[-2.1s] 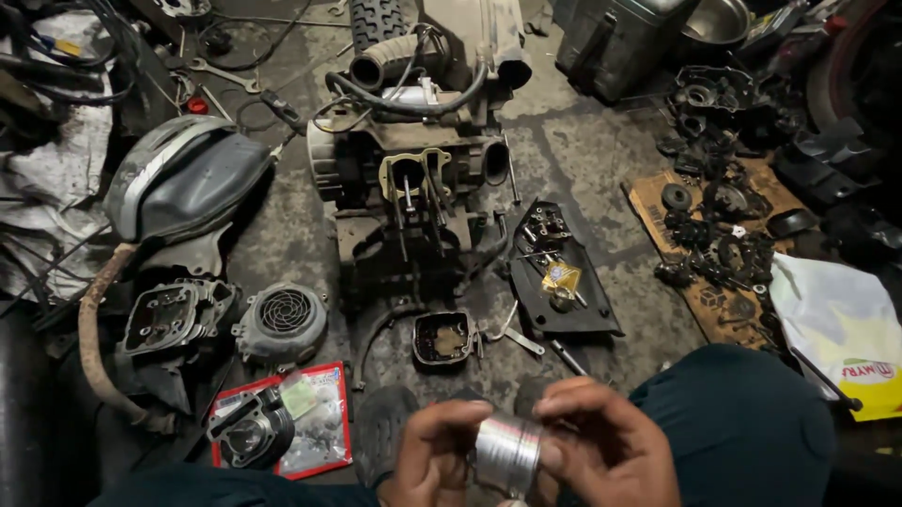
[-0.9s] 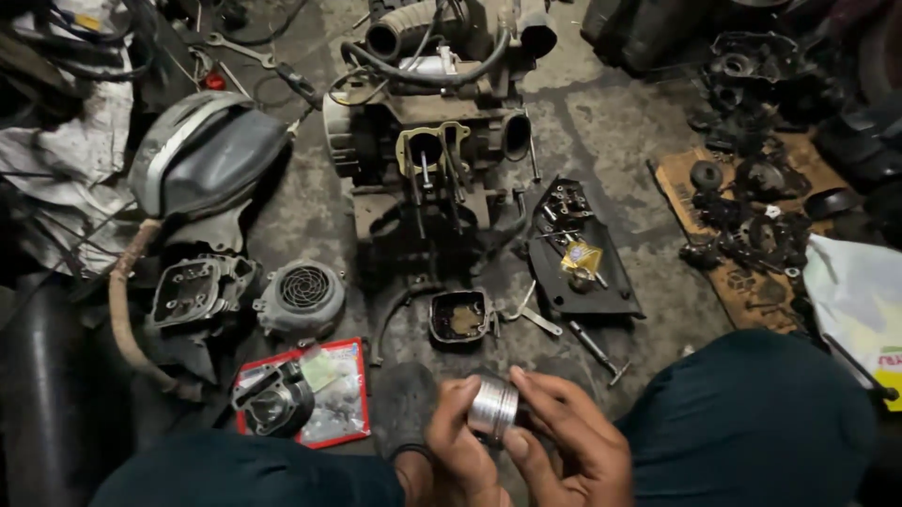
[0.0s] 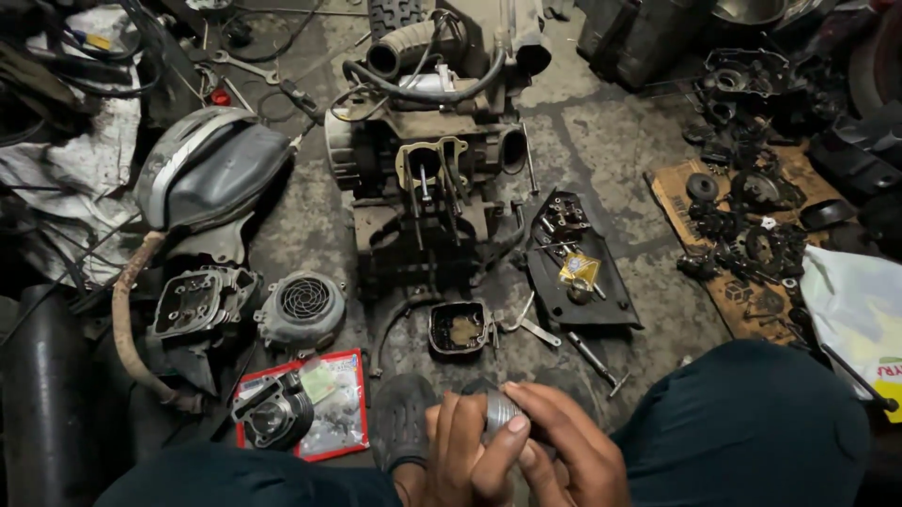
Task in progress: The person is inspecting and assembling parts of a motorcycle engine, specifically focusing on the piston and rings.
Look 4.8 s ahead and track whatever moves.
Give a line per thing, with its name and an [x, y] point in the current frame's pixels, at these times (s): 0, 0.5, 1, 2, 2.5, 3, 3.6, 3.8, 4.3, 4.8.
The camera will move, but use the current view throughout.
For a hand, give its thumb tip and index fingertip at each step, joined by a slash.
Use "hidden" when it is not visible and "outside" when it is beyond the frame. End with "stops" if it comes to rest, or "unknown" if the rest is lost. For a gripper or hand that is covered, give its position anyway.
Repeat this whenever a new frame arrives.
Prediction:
silver piston: [500, 414] [503, 417] [503, 412] [529, 427] [530, 451] [519, 474] outside outside outside [533, 477]
left hand: [518, 430]/[510, 424] [520, 441]/[505, 428] [532, 464]/[477, 391] [541, 466]/[511, 403] [535, 484]/[535, 390] outside/[537, 387] outside/[543, 390] outside/[537, 388] outside/[549, 391] outside/[505, 373]
right hand: [519, 435]/[514, 392] [529, 432]/[514, 389] [527, 434]/[514, 380] [553, 443]/[533, 389] [554, 456]/[555, 420] outside/[546, 484] outside/[549, 499] outside/[554, 499] outside/[563, 503] outside/[587, 496]

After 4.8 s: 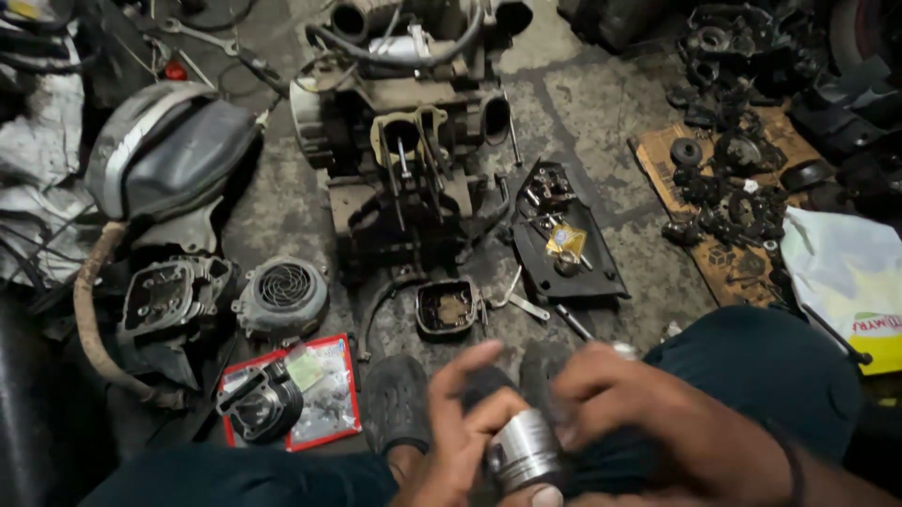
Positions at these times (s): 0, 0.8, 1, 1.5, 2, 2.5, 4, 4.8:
silver piston: [523, 451] [550, 428] [550, 423] [536, 409] [535, 407] [534, 401] [509, 391] [510, 388]
left hand: [549, 483]/[492, 349] [532, 457]/[490, 411] [533, 451]/[481, 404] [520, 420]/[462, 357] [521, 416]/[460, 357] [519, 415]/[458, 362] [500, 383]/[464, 348] [493, 414]/[440, 367]
right hand: outside/[578, 467] [568, 470]/[569, 381] [571, 467]/[567, 382] [562, 453]/[558, 372] [558, 447]/[553, 372] [559, 438]/[551, 366] [636, 461]/[632, 389] [786, 380]/[793, 349]

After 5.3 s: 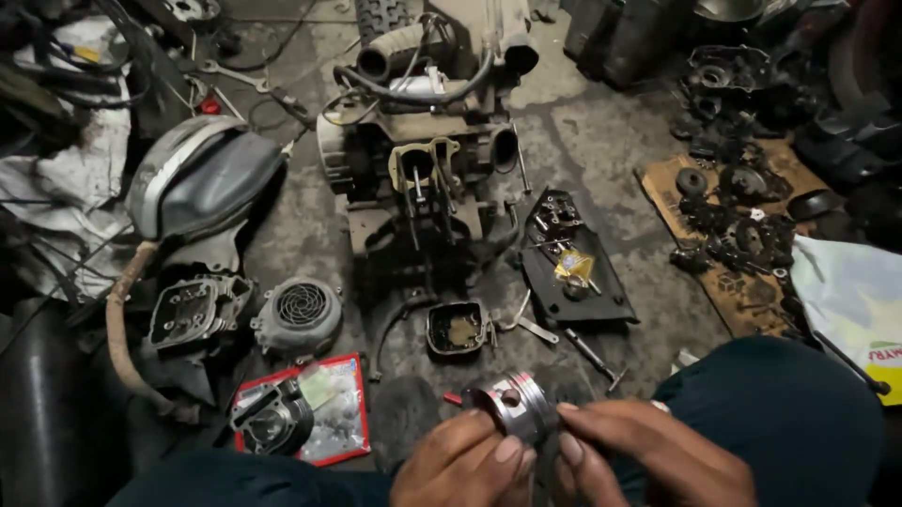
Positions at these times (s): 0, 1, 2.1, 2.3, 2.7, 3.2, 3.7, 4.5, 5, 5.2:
silver piston: [516, 408] [496, 391] [498, 403] [498, 404] [497, 409] [501, 409] [497, 416] [490, 404] stops
thin piston ring: [551, 439] [529, 411] hidden hidden [530, 422] [545, 425] [538, 436] [527, 422] [534, 419] [541, 427]
left hand: [536, 451]/[516, 444] [505, 434]/[498, 423] [526, 437]/[493, 442] [526, 438]/[498, 445] [530, 447]/[490, 446] [517, 454]/[503, 450] [519, 453]/[492, 460] [518, 445]/[499, 449] [519, 451]/[514, 447] [512, 448]/[504, 444]
right hand: [578, 439]/[569, 416] [538, 429]/[538, 396] [543, 419]/[530, 396] [545, 419]/[533, 397] [551, 443]/[545, 416] [558, 446]/[562, 412] [587, 499]/[564, 438] [544, 466]/[544, 420] [557, 445]/[554, 407] [568, 444]/[562, 409]

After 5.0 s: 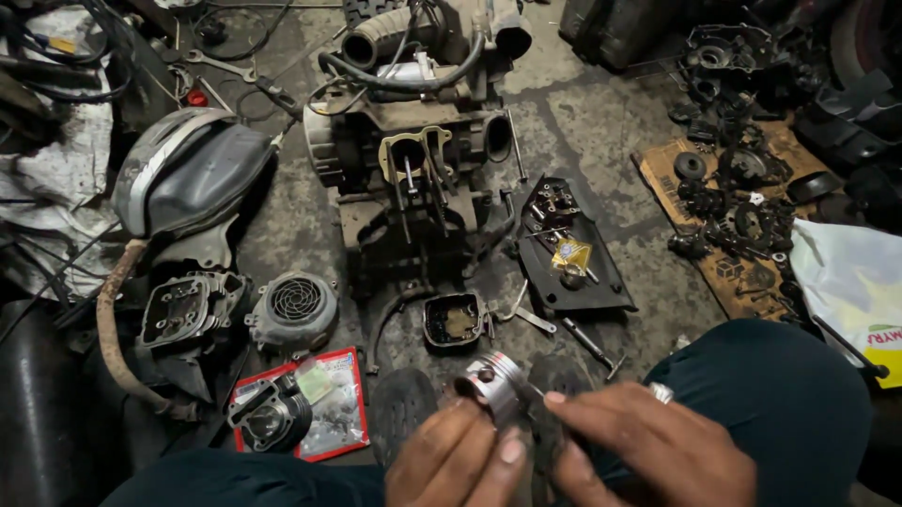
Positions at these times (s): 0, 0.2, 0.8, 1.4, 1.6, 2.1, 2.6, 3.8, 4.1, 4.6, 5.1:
silver piston: [492, 387] [488, 389] [494, 392] [488, 391] [484, 391] [481, 390] [474, 378] [491, 369] [501, 377] [525, 424] [530, 463]
thin piston ring: [533, 410] [541, 419] [528, 405] [515, 394] [513, 391] [510, 388] [508, 398] [496, 370] [506, 376] [529, 422] hidden
left hand: [519, 442]/[513, 439] [511, 439]/[503, 437] [518, 441]/[513, 442] [505, 449]/[503, 441] [503, 445]/[502, 442] [519, 437]/[472, 441] [493, 405]/[449, 390] [462, 353]/[447, 339] [477, 354]/[479, 337] [504, 386]/[521, 345] [527, 405]/[562, 356]
right hand: [558, 436]/[554, 398] [569, 435]/[562, 399] [549, 434]/[547, 395] [534, 429]/[530, 391] [535, 427]/[527, 394] [530, 413]/[525, 381] [524, 439]/[521, 407] [547, 427]/[529, 413] [572, 442]/[564, 427] [572, 431]/[574, 433] [603, 440]/[601, 433]

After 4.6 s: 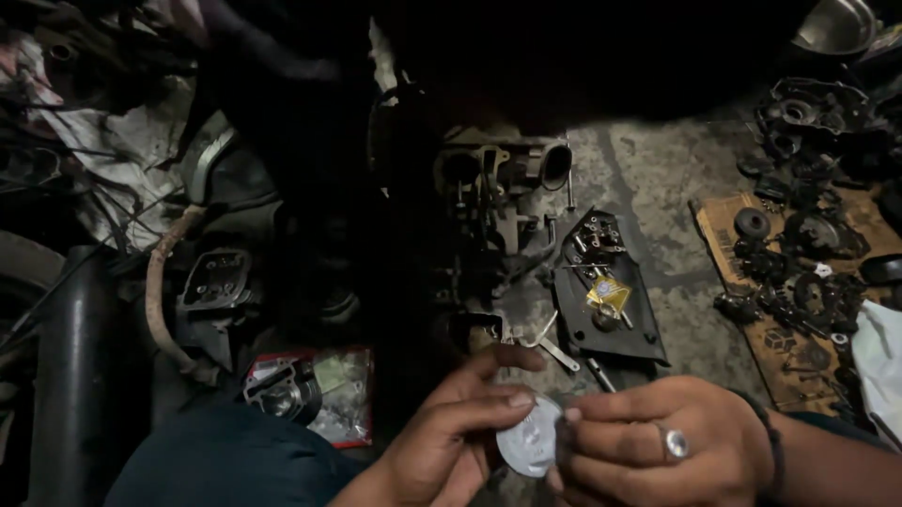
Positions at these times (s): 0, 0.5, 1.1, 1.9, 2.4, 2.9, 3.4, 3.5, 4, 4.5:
silver piston: [530, 435] [528, 471] [541, 406] [539, 417] [512, 411] [514, 409] [514, 395] [508, 391] [495, 382] [532, 376]
left hand: [516, 395]/[539, 362] [536, 417]/[577, 380] [545, 438]/[501, 361] [522, 440]/[522, 413] [506, 448]/[484, 415] [506, 445]/[502, 415] [486, 394]/[498, 381] [493, 397]/[498, 371] [470, 366]/[488, 355] [521, 390]/[516, 347]
right hand: [575, 450]/[576, 452] [602, 467]/[601, 459] [583, 411]/[562, 371] [591, 403]/[548, 369] [564, 424]/[550, 380] [565, 420]/[550, 378] [560, 405]/[561, 370] [556, 400]/[559, 377] [548, 382]/[540, 371] [552, 400]/[568, 368]

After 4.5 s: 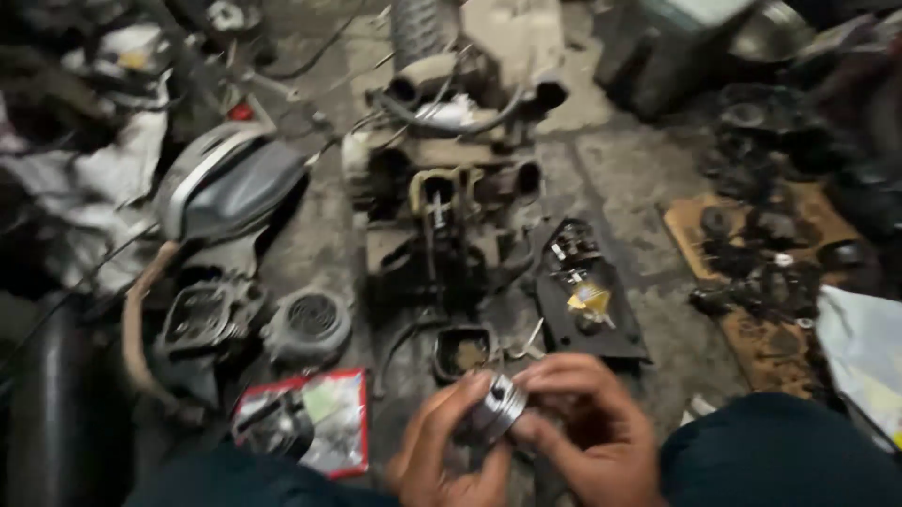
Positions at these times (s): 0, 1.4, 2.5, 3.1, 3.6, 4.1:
silver piston: [496, 408] [460, 408] [475, 396] [474, 396] [483, 383] [508, 418]
left hand: [489, 423]/[474, 383] [486, 422]/[450, 379] [467, 412]/[456, 374] [466, 413]/[457, 372] [490, 414]/[462, 364] [510, 454]/[485, 423]
right hand: [519, 430]/[530, 395] [482, 431]/[495, 402] [499, 404]/[501, 374] [488, 429]/[499, 369] [497, 429]/[515, 359] [541, 449]/[524, 370]

